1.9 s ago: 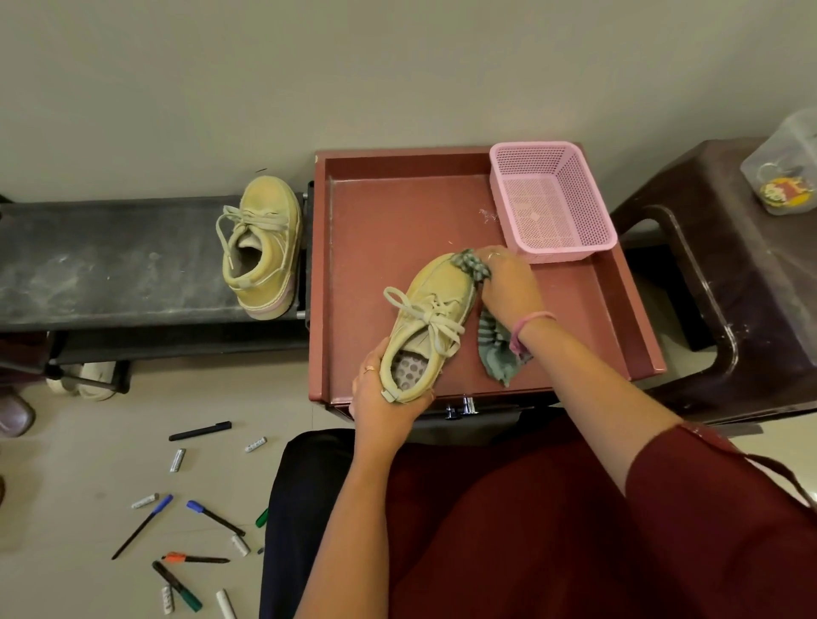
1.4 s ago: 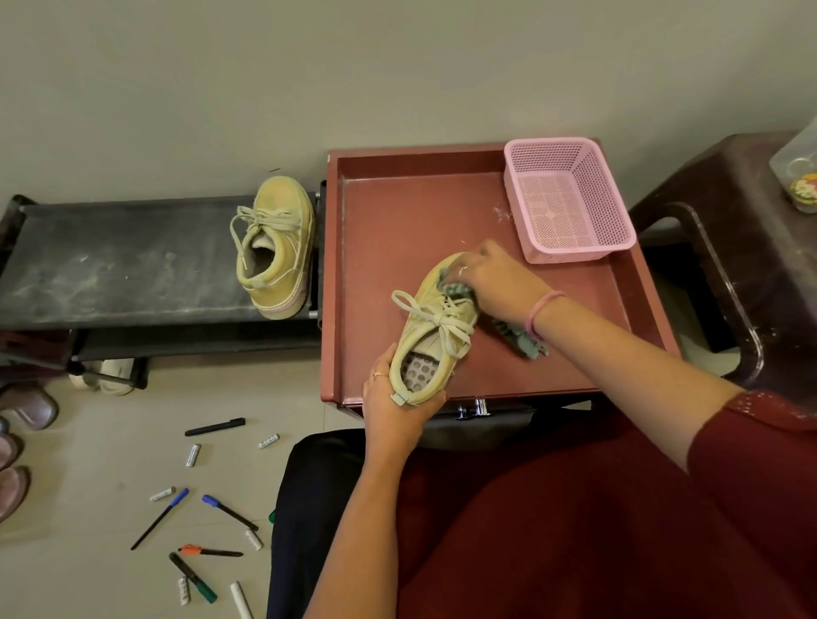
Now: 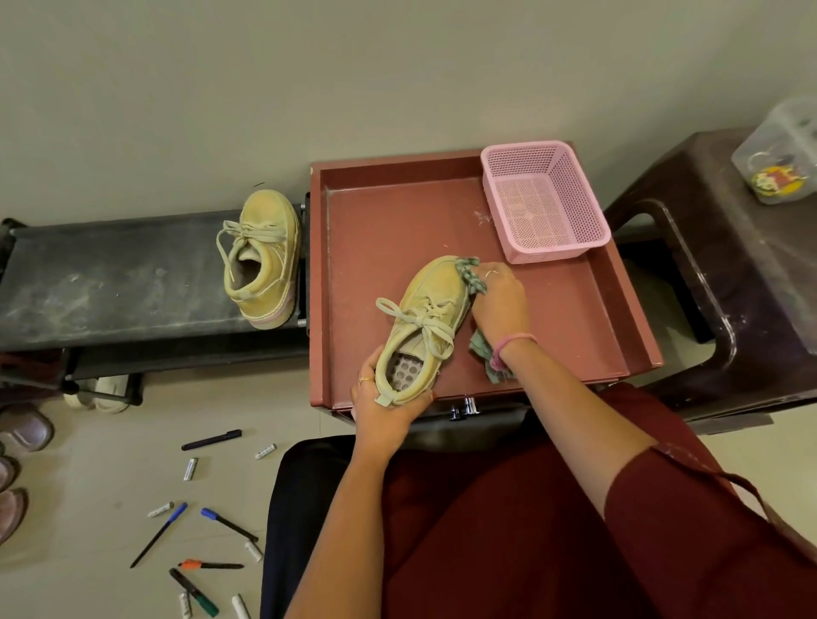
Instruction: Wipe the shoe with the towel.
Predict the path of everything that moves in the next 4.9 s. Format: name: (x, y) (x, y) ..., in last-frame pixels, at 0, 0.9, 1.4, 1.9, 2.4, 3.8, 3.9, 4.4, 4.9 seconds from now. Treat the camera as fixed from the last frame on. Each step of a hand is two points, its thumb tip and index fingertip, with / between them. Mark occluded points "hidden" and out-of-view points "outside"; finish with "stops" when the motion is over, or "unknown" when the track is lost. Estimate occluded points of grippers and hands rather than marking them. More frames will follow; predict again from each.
yellow lace-up sneaker: (424, 328) (424, 327) (421, 327) (422, 335) (422, 328) (446, 330) (449, 332) (447, 331) (445, 323)
green striped towel: (481, 325) (461, 343) (473, 320) (480, 265) (451, 290) (482, 346) (541, 352) (509, 359) (435, 382)
left hand: (437, 397)/(393, 351) (434, 394)/(390, 351) (435, 396)/(389, 351) (438, 393)/(391, 350) (437, 392)/(391, 347) (450, 381)/(404, 337) stops
right hand: (490, 294)/(475, 274) (464, 343)/(459, 315) (479, 266)/(462, 249) (443, 278)/(401, 283) (467, 283)/(428, 274) (483, 341)/(444, 340) (493, 335)/(466, 344) (492, 343)/(458, 348) (451, 390)/(419, 381)

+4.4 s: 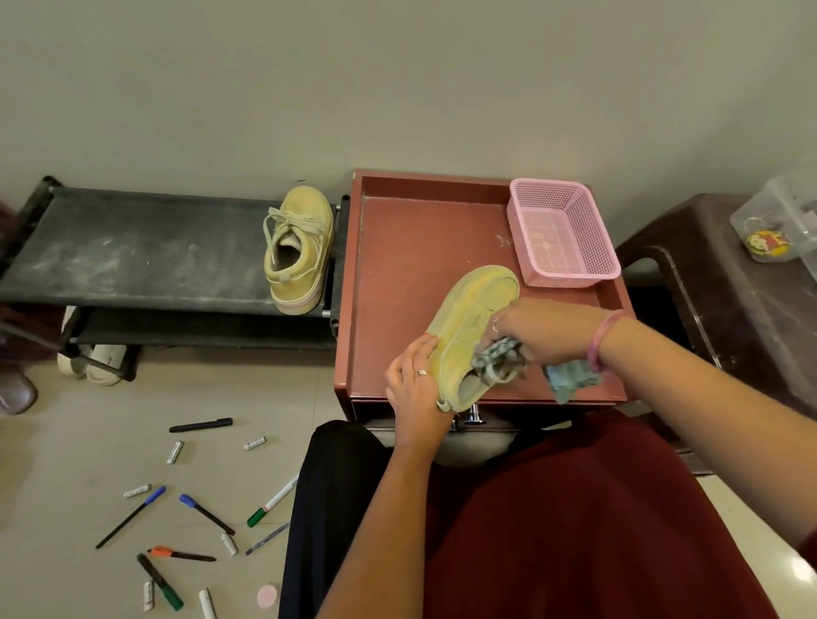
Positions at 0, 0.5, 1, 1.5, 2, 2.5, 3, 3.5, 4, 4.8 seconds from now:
yellow lace-up sneaker: (470, 334) (468, 327) (465, 329) (462, 330) (464, 328) (466, 326) (449, 330) (236, 236) (225, 244) (243, 245)
green striped towel: (530, 364) (459, 377) (485, 348) (458, 344) (446, 351) (464, 412) (551, 366) (493, 311) (489, 315) (476, 307)
left hand: (467, 381)/(430, 336) (462, 380)/(431, 336) (464, 382)/(427, 335) (459, 384)/(424, 336) (458, 380)/(426, 333) (445, 374)/(420, 332) (456, 386)/(420, 356) (263, 305)/(210, 287) (243, 277)/(203, 277) (250, 312)/(191, 306)
right hand: (515, 347)/(482, 349) (474, 386)/(443, 375) (486, 332)/(449, 311) (465, 334)/(442, 310) (456, 357)/(444, 331) (463, 370)/(427, 347) (564, 313)/(558, 309) (520, 263)/(504, 265) (518, 273)/(502, 273) (504, 265)/(484, 266)

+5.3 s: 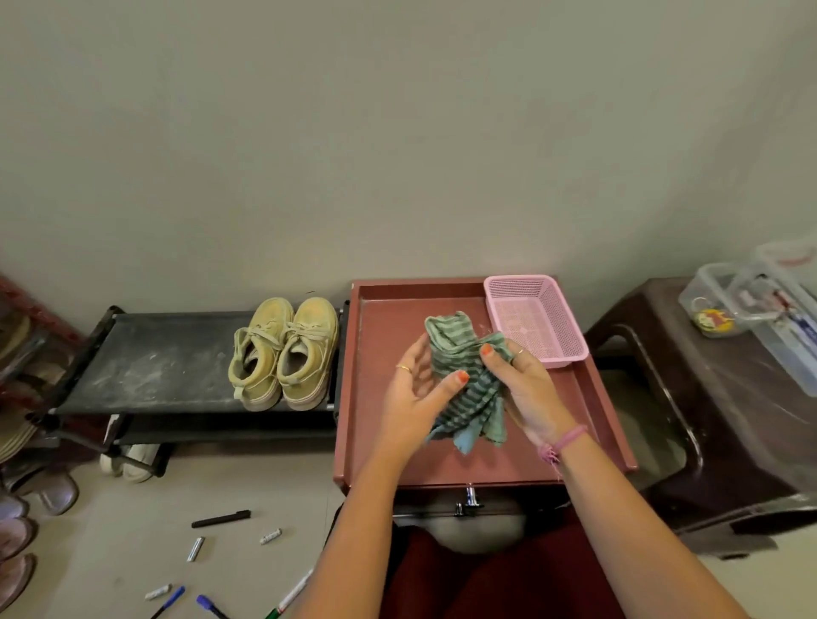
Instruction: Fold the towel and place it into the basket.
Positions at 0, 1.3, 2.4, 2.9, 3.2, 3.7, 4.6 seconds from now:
green striped towel: (465, 380) (523, 449) (519, 470) (583, 475) (563, 449) stops
left hand: (461, 381)/(438, 343) (491, 393)/(470, 360) (527, 435)/(541, 414) (530, 481)/(491, 484) (538, 475)/(472, 453) (507, 466)/(555, 441) (546, 411)/(558, 417)
right hand: (483, 352)/(472, 345) (527, 450)/(519, 431) (576, 437)/(552, 421) (618, 434)/(598, 413) (629, 411)/(619, 395) (629, 393)/(617, 369) (548, 468)/(551, 415)

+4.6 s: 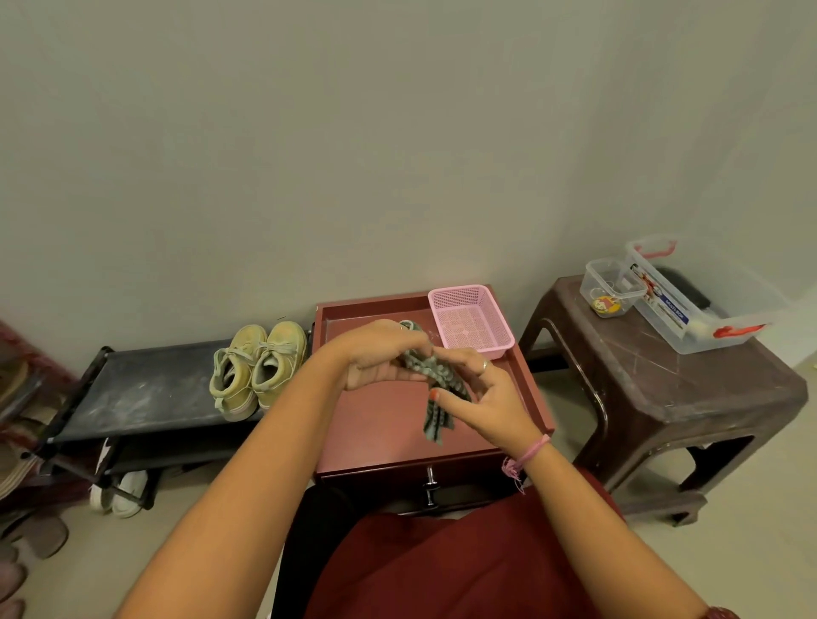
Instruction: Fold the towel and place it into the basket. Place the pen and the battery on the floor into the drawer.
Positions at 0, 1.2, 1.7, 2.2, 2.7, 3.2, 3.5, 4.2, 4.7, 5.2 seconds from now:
green striped towel: (437, 380) (475, 373) (474, 368) (479, 330) (467, 316) (464, 324) stops
left hand: (428, 356)/(434, 358) (477, 391)/(478, 399) (488, 385)/(479, 387) (492, 362)/(468, 342) (469, 326)/(475, 335) (472, 352)/(466, 355) (463, 351)/(465, 351) (469, 358)/(468, 336) (408, 396)/(407, 383) (370, 442)/(367, 429)
right hand: (431, 394)/(429, 357) (469, 342)/(466, 337) (479, 326)/(472, 332) (483, 313)/(487, 296) (469, 308)/(457, 299) (467, 317)/(459, 304) (477, 321)/(472, 310) (487, 319)/(480, 312) (479, 383)/(473, 371) (455, 489)/(427, 474)

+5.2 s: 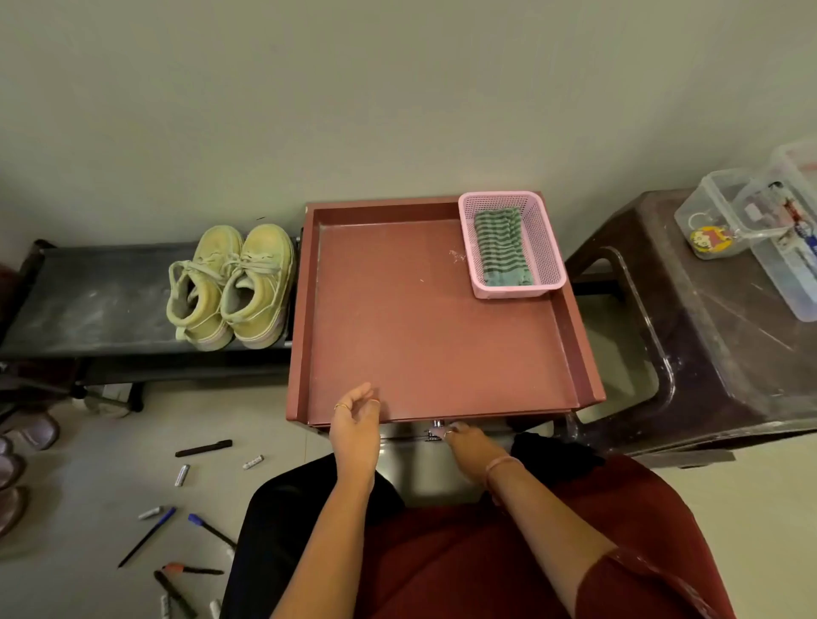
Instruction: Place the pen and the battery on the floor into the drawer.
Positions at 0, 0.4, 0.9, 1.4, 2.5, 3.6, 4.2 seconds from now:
reddish-brown drawer: (437, 424) (437, 427) (443, 452) (446, 466) (471, 402) (471, 402) hidden
white marker with green cap: hidden hidden hidden hidden (258, 525) (258, 525) (263, 510)
left hand: (372, 402)/(368, 384) (381, 430)/(381, 415) (413, 485)/(407, 463) (411, 502)/(410, 504) (283, 465)/(292, 450) (239, 560)/(238, 537) (267, 532)/(263, 527)
right hand: (468, 451)/(436, 427) (459, 461)/(435, 437) (466, 493)/(457, 489) (498, 503)/(489, 491) (407, 484)/(397, 478) (245, 455)/(246, 463) (256, 478)/(253, 484)

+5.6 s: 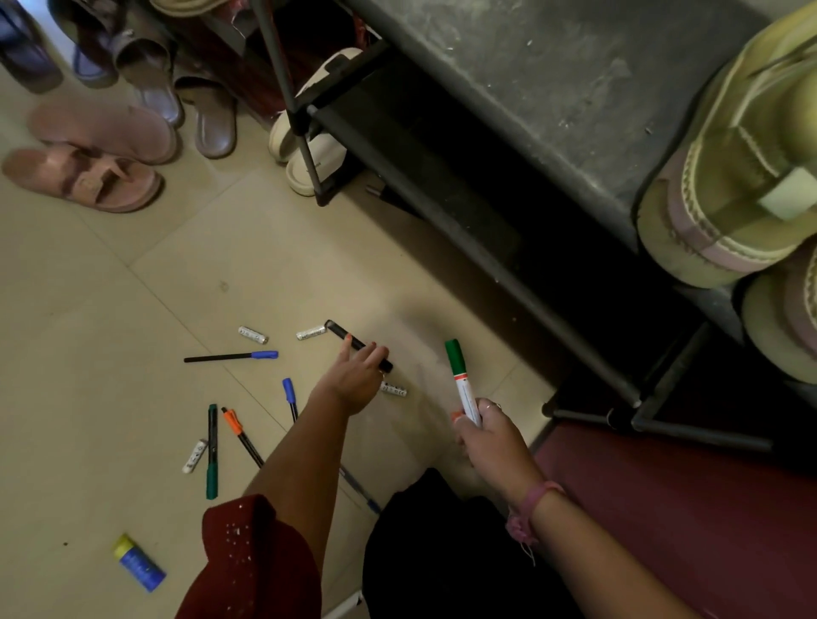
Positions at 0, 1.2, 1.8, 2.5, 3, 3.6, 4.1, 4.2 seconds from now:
white marker with green cap: (462, 380) (255, 501) (264, 437) (255, 418) (231, 421) (256, 412) hidden hidden
black marker: (359, 346) (302, 513) (299, 461) (289, 443) (272, 450) (282, 422) (356, 552) outside
white marker with black cap: (222, 557) (222, 557) (222, 557) (222, 557) (224, 540) (211, 528) (200, 536) outside
white marker with black cap: (342, 606) (342, 606) outside (238, 555) (249, 533) (248, 501) (287, 429) (343, 444)
left hand: (376, 373)/(381, 365) outside outside (222, 613)/(227, 607) (229, 576)/(213, 565) (245, 544)/(243, 558) (274, 559)/(306, 524) outside
right hand: (453, 413)/(452, 420) (257, 533)/(291, 552) (256, 483)/(295, 481) (246, 466)/(286, 465) (229, 464)/(265, 473) (249, 454)/(272, 458) outside unknown

